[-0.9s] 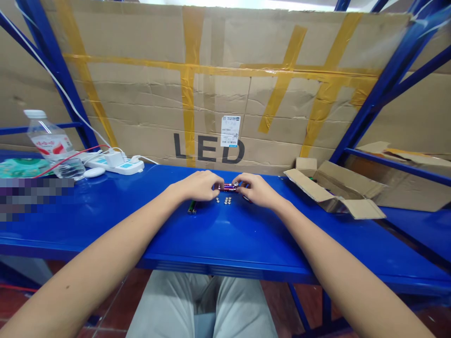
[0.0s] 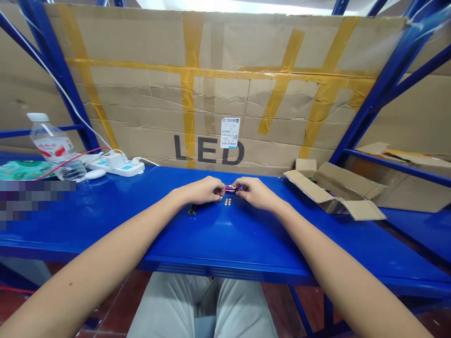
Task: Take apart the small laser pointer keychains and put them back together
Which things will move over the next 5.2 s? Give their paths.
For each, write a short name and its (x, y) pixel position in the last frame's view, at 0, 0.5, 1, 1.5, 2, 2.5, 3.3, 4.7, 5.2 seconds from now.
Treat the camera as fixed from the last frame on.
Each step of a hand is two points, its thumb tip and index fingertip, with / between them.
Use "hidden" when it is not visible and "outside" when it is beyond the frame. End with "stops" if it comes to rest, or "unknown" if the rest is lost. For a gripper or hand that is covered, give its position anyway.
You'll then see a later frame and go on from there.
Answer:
left hand: (219, 198)/(221, 201) (232, 182)/(234, 183) (232, 181)/(239, 179) (235, 184)/(242, 183) (205, 192)/(204, 195) (223, 180)/(223, 183) (231, 181)/(229, 185) (230, 185)/(231, 187) (226, 176)/(226, 178)
right hand: (239, 192)/(231, 191) (234, 190)/(231, 189) (234, 189)/(230, 188) (232, 190)/(231, 189) (230, 189)/(230, 188) (235, 193)/(228, 193) (238, 186)/(235, 184) (233, 188)/(233, 191) (241, 177)/(238, 182)

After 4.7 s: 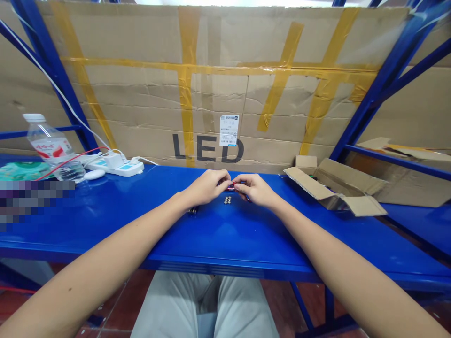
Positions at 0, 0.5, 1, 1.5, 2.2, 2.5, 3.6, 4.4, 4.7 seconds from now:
red laser pointer: (232, 183) (233, 178) (207, 173) (214, 180) (223, 190) (224, 190) (228, 185) (229, 184) (226, 188)
left hand: (230, 183)/(230, 185) (225, 174)/(225, 176) (211, 162)/(210, 164) (224, 172)/(222, 174) (231, 186)/(233, 180) (231, 187)/(233, 180) (234, 177)/(230, 183) (233, 170)/(229, 179) (228, 165)/(232, 179)
right hand: (233, 186)/(232, 189) (241, 174)/(238, 179) (244, 197)/(247, 198) (244, 194)/(244, 194) (237, 178)/(230, 178) (232, 180)/(228, 179) (231, 185)/(226, 178) (235, 183)/(227, 177) (233, 180)/(227, 177)

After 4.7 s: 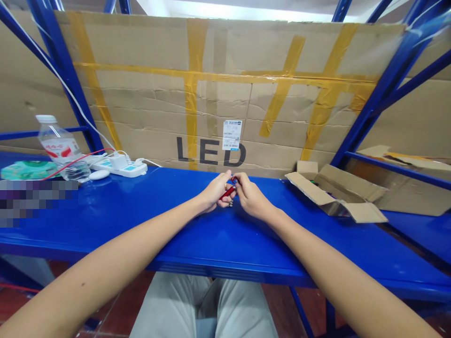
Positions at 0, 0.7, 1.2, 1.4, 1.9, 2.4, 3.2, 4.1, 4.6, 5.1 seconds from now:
red laser pointer: (228, 192) (231, 180) (230, 185) (238, 180) (242, 177) (234, 185) (235, 186) (232, 186) (237, 185) (238, 182)
left hand: (231, 169)/(235, 183) (228, 173)/(225, 180) (227, 168)/(230, 182) (214, 159)/(229, 172) (212, 156)/(229, 164) (208, 153)/(225, 162) (211, 154)/(230, 162) (211, 155)/(234, 163) stops
right hand: (235, 183)/(230, 180) (237, 189)/(236, 185) (233, 186)/(227, 189) (242, 181)/(235, 182) (245, 181)/(238, 180) (235, 186)/(228, 187) (234, 187)/(226, 187) (235, 187)/(227, 188) (237, 187)/(232, 189) (237, 186)/(233, 188)

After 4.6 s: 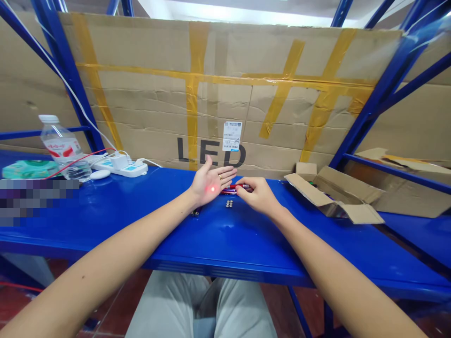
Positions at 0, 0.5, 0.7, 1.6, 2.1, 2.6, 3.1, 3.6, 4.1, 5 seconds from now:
purple laser pointer: (198, 209) (198, 209) (198, 209) (198, 209) (198, 209) (198, 209) (198, 209) (215, 217) (249, 191) (242, 194)
left hand: (211, 157)/(234, 164) (210, 156)/(235, 165) (211, 156)/(236, 164) (228, 179)/(231, 178) (222, 184)/(226, 183) (222, 182)/(224, 184) (203, 201)/(204, 199) (214, 200)/(212, 200) (228, 199)/(228, 202) (228, 203)/(230, 205)
right hand: (237, 188)/(232, 190) (237, 187)/(233, 189) (238, 186)/(234, 189) (241, 181)/(243, 180) (240, 184)/(237, 184) (244, 181)/(238, 183) (212, 209)/(203, 206) (213, 224)/(215, 224) (253, 198)/(249, 195) (247, 202)/(244, 200)

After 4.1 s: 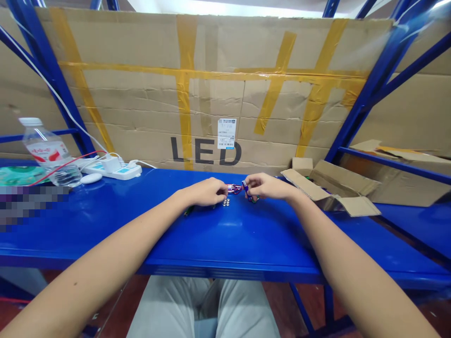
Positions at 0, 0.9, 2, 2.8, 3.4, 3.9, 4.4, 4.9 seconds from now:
purple laser pointer: (245, 189) (238, 191) (236, 193) (236, 193) (236, 193) (236, 192) (236, 191) (239, 187)
left hand: (224, 198)/(224, 201) (225, 201)/(227, 204) (223, 199)/(226, 202) (221, 199)/(222, 201) (219, 198)/(224, 201) (222, 196)/(226, 202) (230, 184)/(234, 187) (237, 184)/(241, 186)
right hand: (250, 196)/(245, 192) (244, 200)/(241, 198) (243, 201)/(239, 198) (242, 201)/(237, 199) (242, 201)/(235, 200) (242, 201)/(235, 200) (238, 198)/(236, 194) (239, 193)/(233, 192)

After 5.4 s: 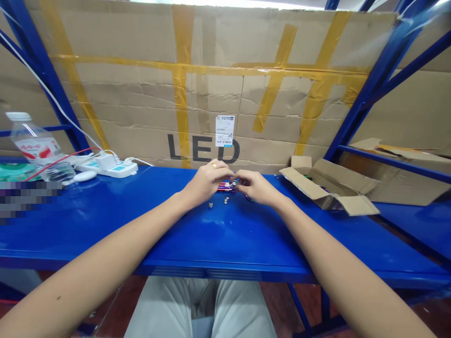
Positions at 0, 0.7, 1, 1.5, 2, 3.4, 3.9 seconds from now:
right hand: (237, 187)/(231, 184) (237, 187)/(232, 186) (233, 188)/(233, 187) (229, 194)/(231, 192) (229, 190)/(229, 188) (233, 185)/(231, 183) (232, 182)/(231, 184)

